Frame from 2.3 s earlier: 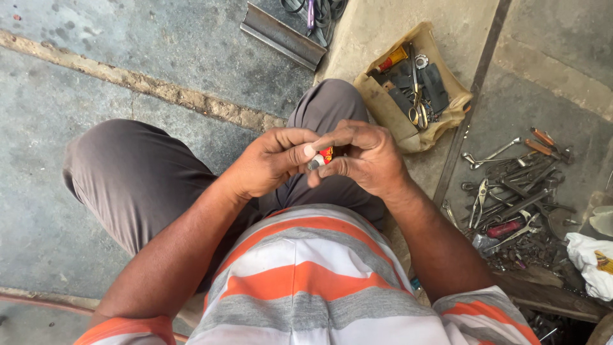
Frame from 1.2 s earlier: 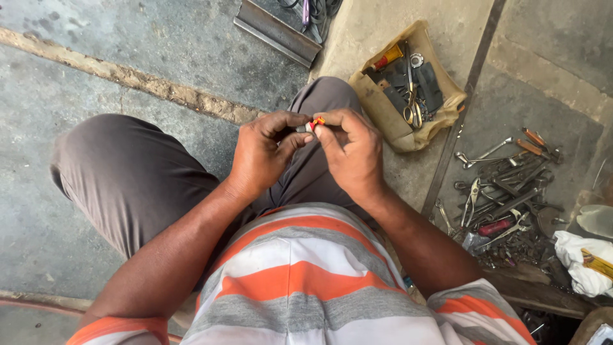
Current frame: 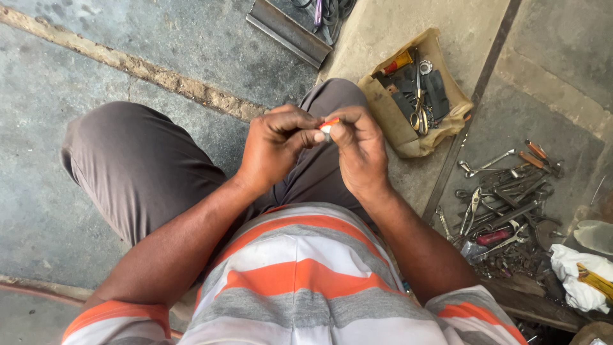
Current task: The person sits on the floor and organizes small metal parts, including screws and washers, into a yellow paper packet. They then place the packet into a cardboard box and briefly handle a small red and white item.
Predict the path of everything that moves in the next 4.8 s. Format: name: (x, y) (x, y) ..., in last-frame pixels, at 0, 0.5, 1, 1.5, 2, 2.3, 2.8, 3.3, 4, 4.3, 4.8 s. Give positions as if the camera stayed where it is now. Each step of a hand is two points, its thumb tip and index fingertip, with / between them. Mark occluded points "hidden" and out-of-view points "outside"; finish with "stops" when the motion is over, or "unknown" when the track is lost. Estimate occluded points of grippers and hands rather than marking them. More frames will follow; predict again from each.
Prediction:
small red and white glue tube: (329, 126) (327, 126) (323, 123) (336, 158) (322, 154) (324, 158) (322, 143) (327, 140) (309, 145) (301, 147) hidden
small dark tube cap: (327, 137) (330, 136) (327, 141) (325, 146) (322, 151) (322, 155) (327, 147) (332, 138) hidden hidden hidden
steel slip-joint pliers: (471, 209) (471, 209) (471, 209) (471, 209) (479, 197) (455, 188) (412, 181) stops
yellow plastic tool container: (415, 94) (415, 94) (415, 94) (415, 94) (415, 94) (415, 94) (425, 89) (474, 76) (464, 83) stops
left hand: (322, 135)/(319, 127) (322, 137)/(318, 138) (323, 132)/(313, 133) (326, 159)/(330, 157) (320, 156)/(323, 148) (323, 159)/(329, 155) (322, 146)/(326, 141) (330, 142)/(333, 139) (316, 137)/(312, 127) (300, 150)/(303, 149) (276, 190)/(282, 183)
right hand: (337, 125)/(332, 121) (335, 123)/(327, 121) (335, 126)/(338, 130) (353, 169)/(356, 165) (476, 198)/(485, 193) (446, 193)/(456, 187) (382, 130)/(411, 106) (445, 114)/(470, 92) (323, 125)/(326, 120) (308, 146)/(304, 143) (286, 158)/(288, 151)

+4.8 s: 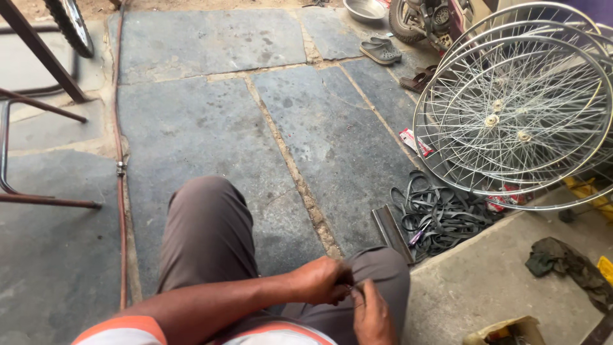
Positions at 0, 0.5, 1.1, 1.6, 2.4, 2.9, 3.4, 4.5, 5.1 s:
small red and white glue tube: hidden hidden (410, 290) (415, 286) (406, 285) (405, 285) (405, 289) (400, 282) (399, 281)
left hand: (345, 292)/(349, 293) (362, 301)/(361, 301) (402, 288)/(409, 290) (408, 284)/(416, 288) (402, 282)/(408, 285) (401, 281)/(409, 283) (403, 284)/(408, 288) (397, 278)/(402, 280) (396, 278)/(402, 279)
right hand: (354, 289)/(358, 287) (371, 304)/(373, 297) (423, 310)/(430, 302) (429, 297)/(434, 291) (433, 306)/(434, 298) (431, 301)/(434, 293) (422, 297)/(427, 288) (416, 298)/(423, 291) (412, 297)/(418, 291)

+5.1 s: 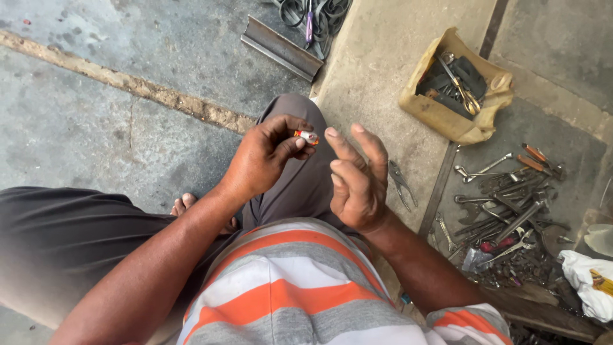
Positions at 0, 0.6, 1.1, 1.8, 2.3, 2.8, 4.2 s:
left hand: (302, 138)/(308, 131) (300, 139)/(306, 132) (300, 136)/(307, 131) (296, 138)/(303, 133) (297, 136)/(304, 132) (301, 149)/(305, 141) (317, 152)/(316, 144)
right hand: (326, 164)/(327, 156) (321, 165)/(322, 158) (324, 167)/(330, 162) (317, 165)/(320, 159) (324, 169)/(330, 166) (336, 145)/(336, 134) (326, 146)/(329, 143)

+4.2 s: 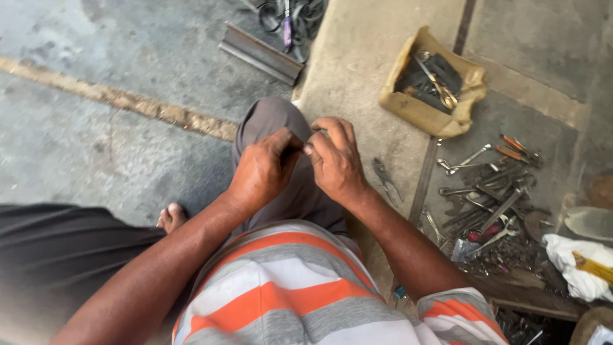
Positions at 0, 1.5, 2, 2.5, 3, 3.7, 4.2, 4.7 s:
left hand: (299, 152)/(297, 144) (273, 148)/(278, 140) (269, 149)/(274, 141) (271, 152)/(277, 143) (271, 144)/(274, 133) (202, 96)/(233, 86) (172, 76)/(208, 68) (164, 74)/(163, 71)
right hand: (308, 147)/(311, 143) (324, 113)/(330, 88) (344, 121)/(334, 91) (330, 120)/(322, 92) (327, 119)/(333, 89) (241, 160)/(230, 125) (232, 143)/(218, 88) (258, 72)/(250, 64)

